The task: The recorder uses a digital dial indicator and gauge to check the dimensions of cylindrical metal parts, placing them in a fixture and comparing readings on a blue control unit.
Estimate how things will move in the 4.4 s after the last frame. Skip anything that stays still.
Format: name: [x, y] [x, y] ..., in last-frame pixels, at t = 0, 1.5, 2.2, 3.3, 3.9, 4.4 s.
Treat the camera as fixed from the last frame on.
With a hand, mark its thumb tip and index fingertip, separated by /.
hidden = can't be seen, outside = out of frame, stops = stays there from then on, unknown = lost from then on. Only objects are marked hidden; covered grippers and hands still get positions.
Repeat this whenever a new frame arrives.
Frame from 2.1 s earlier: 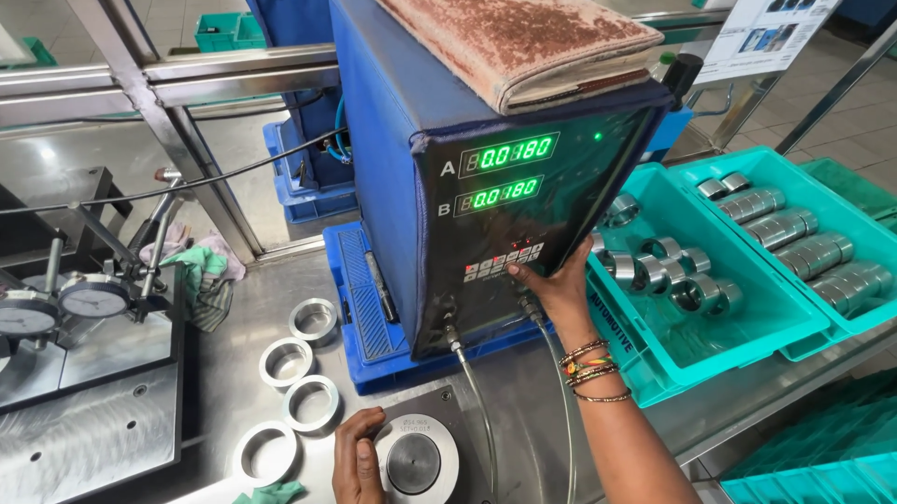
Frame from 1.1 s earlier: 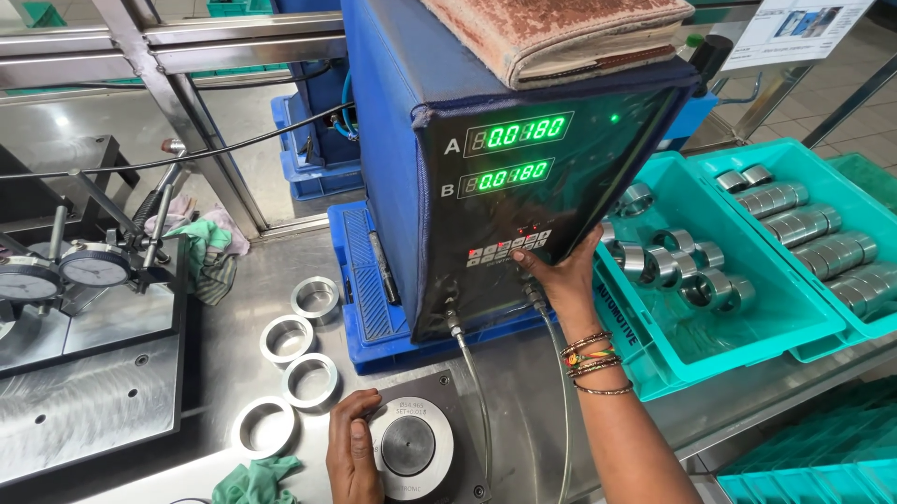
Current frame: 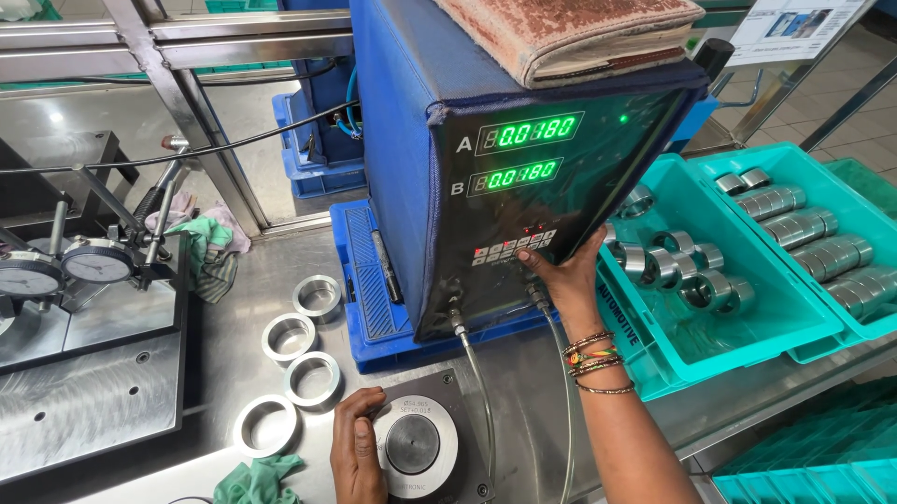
thick dark master ring gauge: [415, 445] [415, 445] [415, 445] [418, 443] [253, 285] [259, 271]
left hand: [355, 417]/[380, 399] [357, 417]/[383, 403] [358, 420]/[382, 402] [449, 484]/[408, 408] [289, 298]/[237, 283] [291, 285]/[252, 267]

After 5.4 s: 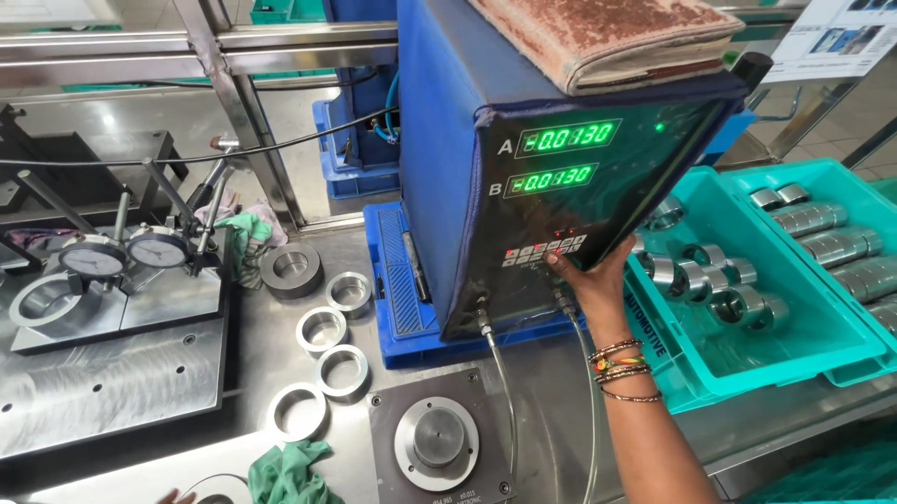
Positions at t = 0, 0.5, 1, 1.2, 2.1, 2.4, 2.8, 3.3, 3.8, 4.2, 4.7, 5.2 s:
thick dark master ring gauge: [219, 493] [310, 469] [387, 449] [415, 442] [445, 439] stops

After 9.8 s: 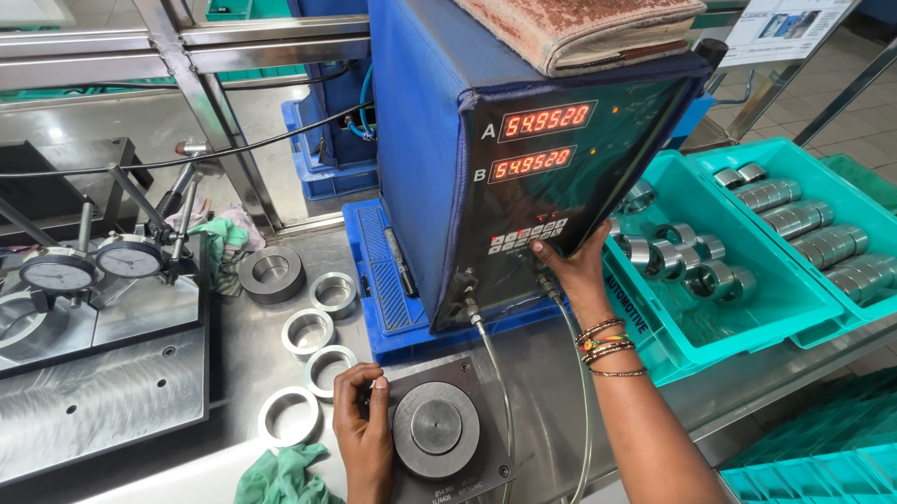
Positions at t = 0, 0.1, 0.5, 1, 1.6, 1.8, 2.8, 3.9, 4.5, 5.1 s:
thick dark master ring gauge: [436, 427] [436, 427] [436, 427] [436, 427] [441, 427] [439, 427] [445, 423] [277, 257] [269, 258] [269, 258]
green wiping cloth: [285, 477] [285, 477] [285, 477] [285, 477] [285, 477] [285, 477] [285, 477] [285, 477] outside [731, 198]
left hand: [381, 381]/[379, 375] [380, 381]/[380, 375] [381, 381]/[380, 375] [396, 395]/[383, 378] [460, 476]/[439, 380] [450, 484]/[450, 391] [462, 469]/[438, 392] [309, 264]/[254, 240] [284, 500]/[311, 495] unknown
right hand: [531, 246]/[585, 204] [531, 246]/[585, 205] [531, 249]/[583, 210] [528, 255]/[581, 214] [530, 254]/[584, 213] [529, 255]/[584, 213] [531, 254]/[581, 214] [534, 255]/[581, 216] [463, 390]/[440, 362] [704, 224]/[760, 174]

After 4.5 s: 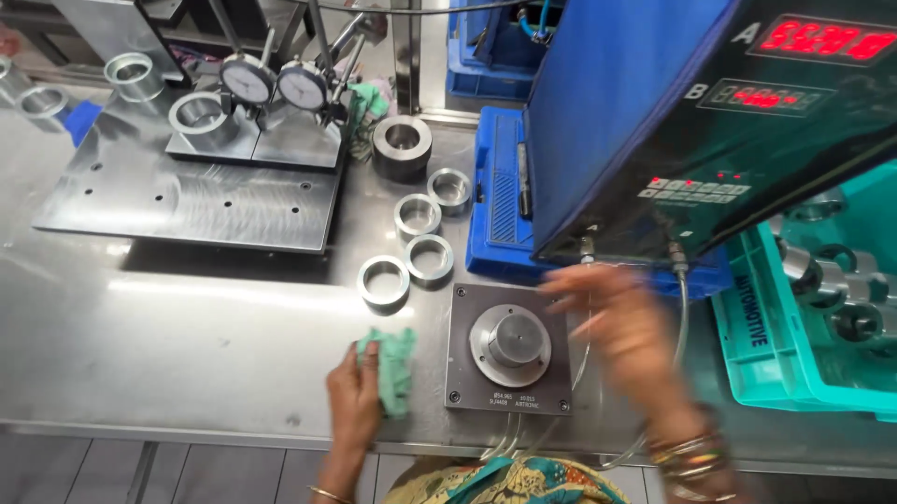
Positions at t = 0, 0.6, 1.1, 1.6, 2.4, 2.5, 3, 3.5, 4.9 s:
green wiping cloth: [391, 367] outside [787, 223] [707, 226] hidden hidden hidden hidden hidden
shiny steel ring part: hidden hidden hidden [831, 259] [646, 331] [574, 355] [545, 354] [549, 342] [559, 340]
shiny steel ring part: hidden hidden hidden hidden hidden hidden hidden [842, 266] outside
right hand: [588, 311]/[569, 278] outside [866, 238]/[882, 228] [770, 252]/[799, 259] [594, 344]/[613, 310] [545, 359]/[571, 337] [518, 371]/[530, 337] [821, 255]/[850, 250] outside

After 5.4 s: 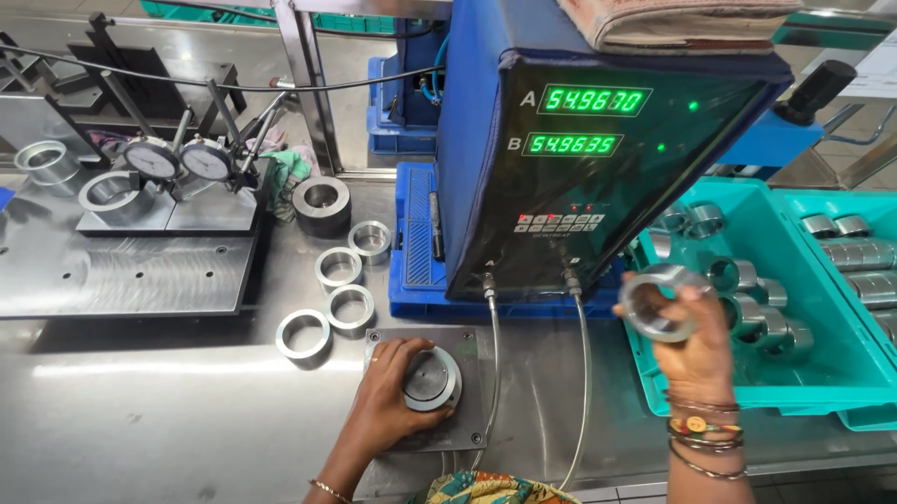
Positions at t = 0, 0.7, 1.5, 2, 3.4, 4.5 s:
shiny steel ring part: [429, 378] [221, 390] [134, 393] stops
shiny steel ring part: [663, 304] [401, 384] [425, 376] [419, 379] [202, 412] [202, 412]
shiny steel ring part: [303, 336] [303, 336] [303, 336] [303, 336] [303, 336] [432, 379]
left hand: [446, 414]/[428, 345] [266, 387]/[218, 380] [342, 335]/[314, 321] [432, 428]/[431, 355] [294, 384]/[264, 358] [452, 404]/[427, 343]
right hand: [705, 289]/[682, 273] [389, 407]/[409, 389] [496, 331]/[509, 329] [579, 280]/[591, 283] [652, 291]/[664, 285] [657, 296]/[661, 292]

